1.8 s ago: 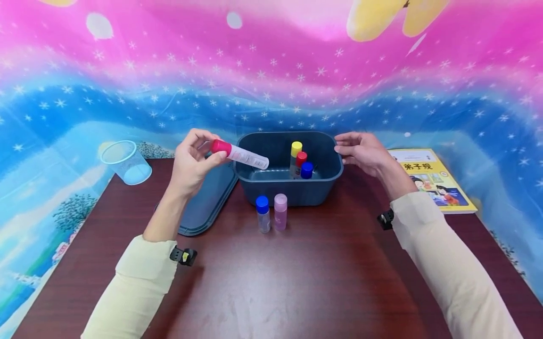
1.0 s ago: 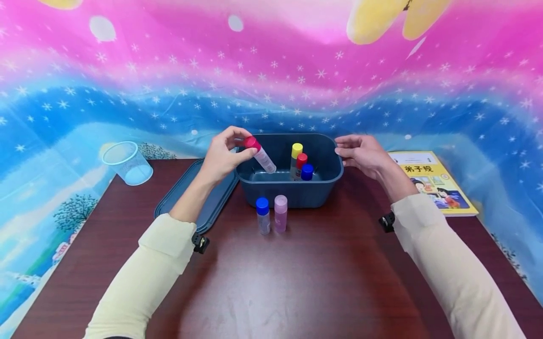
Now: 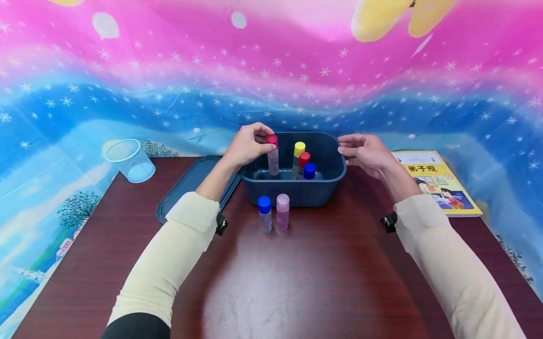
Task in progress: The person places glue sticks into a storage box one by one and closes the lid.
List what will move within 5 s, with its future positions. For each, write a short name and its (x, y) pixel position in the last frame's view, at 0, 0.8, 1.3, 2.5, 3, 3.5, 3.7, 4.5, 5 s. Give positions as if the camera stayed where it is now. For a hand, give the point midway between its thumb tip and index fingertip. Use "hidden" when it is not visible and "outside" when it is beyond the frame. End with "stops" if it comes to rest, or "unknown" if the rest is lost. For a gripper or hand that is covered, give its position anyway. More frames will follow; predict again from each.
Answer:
clear glue stick with blue cap: (266, 214) (266, 214) (266, 214) (266, 214) (266, 214) (265, 215) (265, 213) (258, 201) (245, 180)
left hand: (278, 141) (287, 148) (286, 146) (269, 148) (269, 186) (271, 203) (272, 205) (258, 188) (238, 159)

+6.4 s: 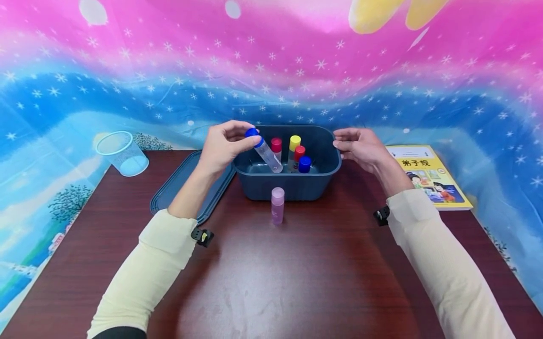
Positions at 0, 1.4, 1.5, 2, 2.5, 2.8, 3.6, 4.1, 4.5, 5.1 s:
clear glue stick with blue cap: (265, 152) (278, 162) stops
pink glue stick: (277, 205) (277, 205) (277, 205) (277, 205) (277, 205) (277, 205) (277, 205) (277, 206) (274, 206) (269, 193)
left hand: (259, 133) (287, 157) (287, 157) (285, 155) (283, 147) (283, 154) (289, 194) (286, 198) (281, 198) (266, 180)

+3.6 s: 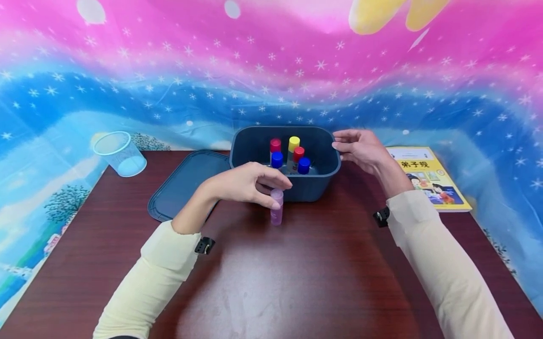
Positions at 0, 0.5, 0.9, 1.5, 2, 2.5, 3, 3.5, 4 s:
pink glue stick: (277, 207) (277, 208) (274, 208) (269, 194) (257, 175) (251, 156) (246, 149) (259, 152) (265, 156)
left hand: (288, 196) (285, 199) (281, 199) (265, 181) (246, 156) (231, 134) (236, 130) (262, 136) (271, 145)

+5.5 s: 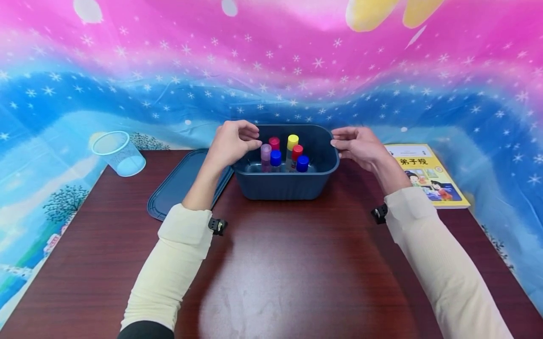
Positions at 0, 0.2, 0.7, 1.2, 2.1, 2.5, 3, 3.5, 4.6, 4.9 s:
dark blue storage box lid: (186, 184) (186, 184) (186, 184) (186, 184) (186, 184) (186, 184) (189, 189) (190, 189) (173, 161) (176, 149)
left hand: (262, 137) (252, 137) (215, 138) (189, 149) (171, 167) (171, 173) (167, 180) (166, 179) (143, 162) (144, 152)

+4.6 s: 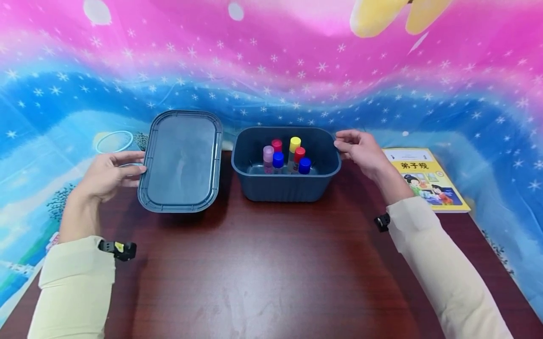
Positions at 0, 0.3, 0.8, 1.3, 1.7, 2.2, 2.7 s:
dark blue storage box lid: (182, 160) (184, 148) (210, 126) (234, 113) (247, 108) (259, 90) (259, 91)
left hand: (147, 162) (149, 152) (177, 135) (202, 128) (213, 126) (211, 63) (228, 20)
right hand: (338, 137) (337, 132) (296, 140) (287, 142) (296, 137) (309, 131) (311, 132)

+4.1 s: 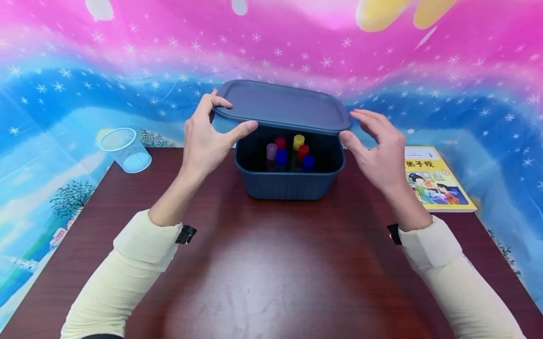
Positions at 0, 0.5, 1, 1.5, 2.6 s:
dark blue storage box lid: (283, 105) (290, 114) (292, 126) (290, 138) (290, 145)
left hand: (244, 114) (247, 123) (244, 136) (245, 149) (246, 155)
right hand: (346, 123) (349, 127) (350, 138) (344, 149) (341, 157)

